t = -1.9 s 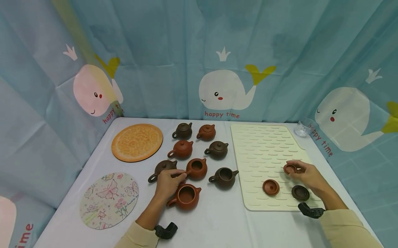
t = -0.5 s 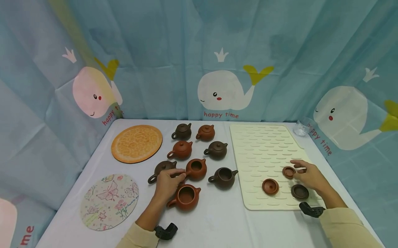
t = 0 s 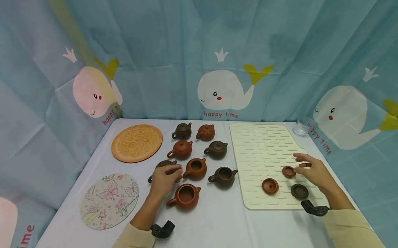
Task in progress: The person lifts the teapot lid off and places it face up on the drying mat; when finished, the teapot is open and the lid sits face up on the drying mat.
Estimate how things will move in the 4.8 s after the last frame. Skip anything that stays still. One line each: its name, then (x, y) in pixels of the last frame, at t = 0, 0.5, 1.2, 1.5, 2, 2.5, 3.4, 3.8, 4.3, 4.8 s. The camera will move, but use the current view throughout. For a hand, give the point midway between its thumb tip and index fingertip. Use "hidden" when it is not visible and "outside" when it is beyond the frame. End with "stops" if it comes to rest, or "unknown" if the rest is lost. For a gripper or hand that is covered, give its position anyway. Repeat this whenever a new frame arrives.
left hand: (177, 169) (167, 165) (150, 163) (146, 167) (144, 171) (147, 173) stops
right hand: (292, 162) (286, 156) (276, 151) (269, 149) (251, 145) (225, 146) (186, 156) (175, 161) (165, 162) (159, 162)

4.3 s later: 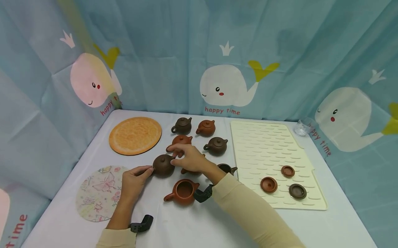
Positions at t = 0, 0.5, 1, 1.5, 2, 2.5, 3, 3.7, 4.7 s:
dark brown teapot lid: (163, 161) (163, 161) (163, 160) (162, 160) (160, 158) (165, 152) (174, 146) (192, 144) (223, 145)
right hand: (165, 157) (159, 157) (156, 159) (155, 159) (157, 158) (164, 150) (172, 141) (188, 145) (220, 146)

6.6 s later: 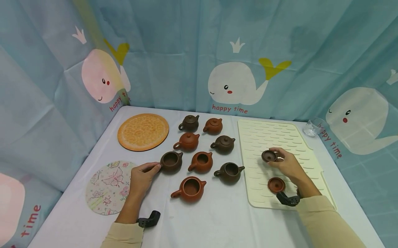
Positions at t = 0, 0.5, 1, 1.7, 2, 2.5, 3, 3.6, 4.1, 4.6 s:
dark brown teapot lid: (269, 156) (270, 161) (272, 165) (272, 168) stops
left hand: (155, 165) (155, 165) (155, 165) (155, 165) (155, 165) (155, 165) (154, 164) (154, 146) (180, 135) (199, 129)
right hand: (266, 156) (267, 161) (268, 165) (267, 168) (267, 168) (267, 168) (268, 161) (270, 145) (259, 135) (245, 131)

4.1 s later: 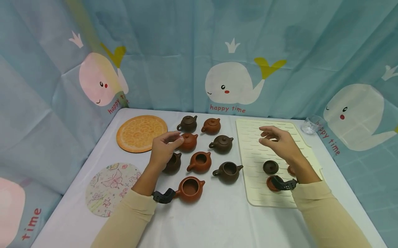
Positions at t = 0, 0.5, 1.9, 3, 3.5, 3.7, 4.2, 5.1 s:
small dark brown teapot lid: (223, 140) (223, 140) (222, 140) (222, 137) (229, 126) (232, 123) (240, 120) (265, 121)
left hand: (177, 136) (197, 129) (211, 139) (210, 143) stops
right hand: (256, 134) (242, 130) (221, 138) (222, 136) (228, 126) (231, 119) (237, 115) (261, 123)

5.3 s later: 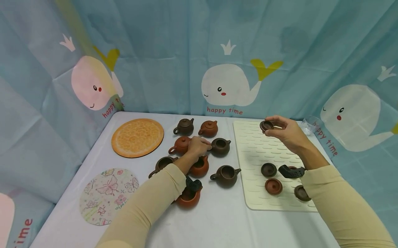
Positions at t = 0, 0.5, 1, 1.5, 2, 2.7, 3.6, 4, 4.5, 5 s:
small dark brown teapot lid: (267, 125) (278, 131) (283, 137) (286, 145) (285, 151) stops
left hand: (207, 147) (207, 147) (207, 147) (207, 147) (207, 147) (206, 146) (193, 133) (179, 132) (169, 139) (166, 145)
right hand: (262, 127) (273, 132) (279, 137) (282, 146) (282, 152) (283, 151) (286, 139) (279, 133) (266, 130) (253, 128)

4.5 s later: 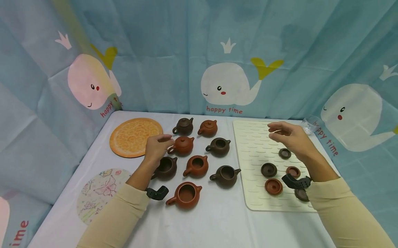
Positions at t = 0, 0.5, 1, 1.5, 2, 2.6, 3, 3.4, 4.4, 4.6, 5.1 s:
red clay teapot lid: (183, 141) (183, 141) (183, 141) (183, 141) (183, 141) (183, 141) (182, 141) (181, 142) (184, 136) (187, 133) (195, 129)
left hand: (168, 139) (165, 145) (166, 148) stops
right hand: (267, 130) (253, 128) (235, 123) (215, 123) (196, 130) (179, 136) (176, 138) (176, 140) (184, 137) (187, 135) (194, 126)

